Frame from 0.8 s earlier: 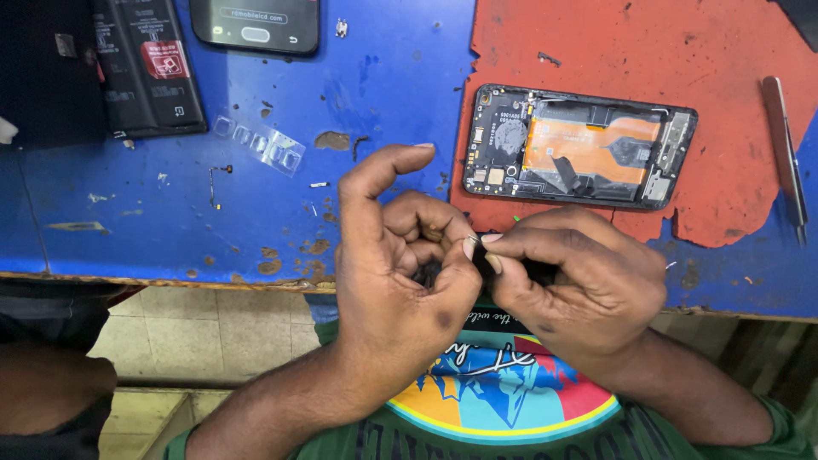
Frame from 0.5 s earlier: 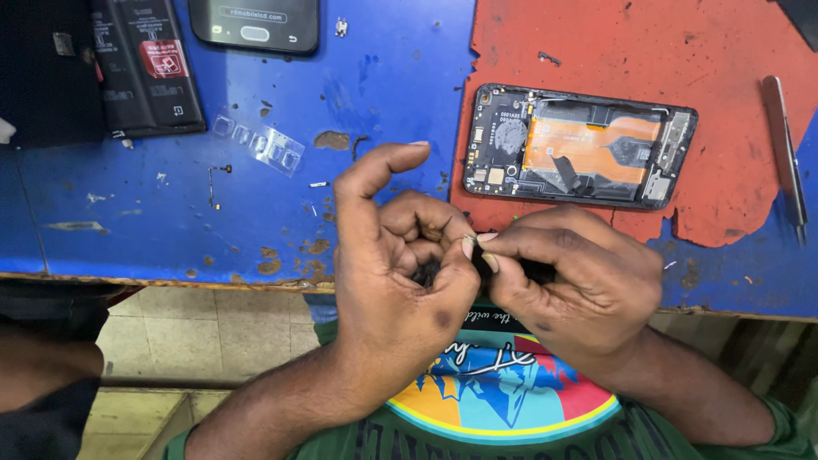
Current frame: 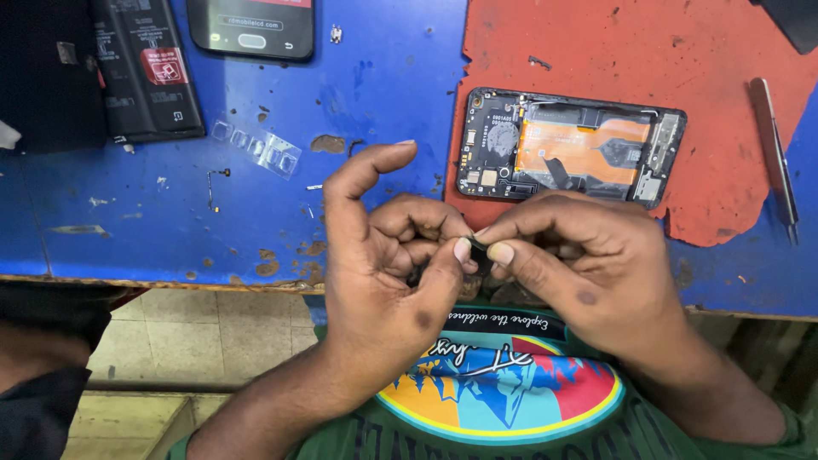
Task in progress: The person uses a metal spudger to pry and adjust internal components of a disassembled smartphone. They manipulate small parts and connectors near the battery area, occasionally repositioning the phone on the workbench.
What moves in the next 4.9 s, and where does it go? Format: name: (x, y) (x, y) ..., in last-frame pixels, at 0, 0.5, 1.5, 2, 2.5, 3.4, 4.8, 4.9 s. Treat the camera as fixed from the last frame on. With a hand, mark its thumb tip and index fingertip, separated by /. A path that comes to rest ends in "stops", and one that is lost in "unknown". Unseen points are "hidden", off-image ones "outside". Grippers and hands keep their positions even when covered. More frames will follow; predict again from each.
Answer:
metal tweezers: (773, 155) (773, 155) (773, 155) (773, 155) (773, 155) outside (618, 353) (636, 346)
small dark adhesive strip: (479, 247) (487, 243) (484, 249) (490, 252) (717, 171) (691, 183) stops
left hand: (460, 244)/(400, 151) (459, 242)/(403, 150) (465, 249)/(423, 155) (462, 250)/(426, 160) (457, 247)/(421, 164) (485, 260)/(477, 192) (482, 254)/(462, 176) (477, 261)/(461, 177)
right hand: (504, 250)/(492, 237) (515, 243)/(508, 227) (507, 247)/(494, 238) (518, 247)/(509, 240) (731, 184)/(743, 178) (816, 243)/outside (553, 310)/(623, 341) (567, 301)/(645, 319)

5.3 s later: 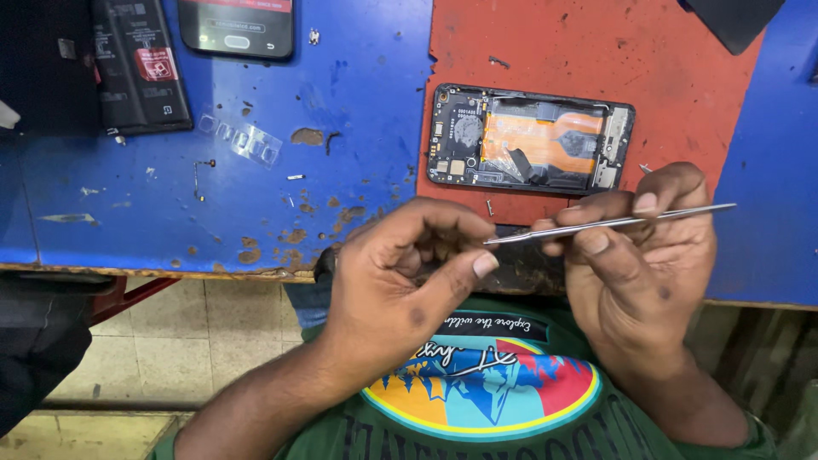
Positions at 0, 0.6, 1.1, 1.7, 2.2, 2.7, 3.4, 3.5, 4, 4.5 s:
metal tweezers: (611, 224) (625, 232) (645, 198) (628, 167) (634, 161) (634, 161) (632, 159) (633, 161) (639, 156) (638, 156)
left hand: (483, 263)/(478, 232) (480, 255)/(477, 245) (445, 229)/(444, 221) (478, 210)/(489, 176) (475, 213)/(485, 187) (470, 214)/(482, 194) (477, 213)/(487, 187) (476, 204)/(485, 184) (477, 204)/(479, 183) unknown
right hand: (600, 232)/(642, 223) (599, 237)/(658, 214) (612, 203)/(674, 193) (604, 198)/(664, 183) (601, 203)/(661, 187) (607, 203)/(664, 187) (596, 206)/(657, 191) (597, 204)/(657, 195) (597, 209)/(666, 190) (599, 206)/(667, 185)

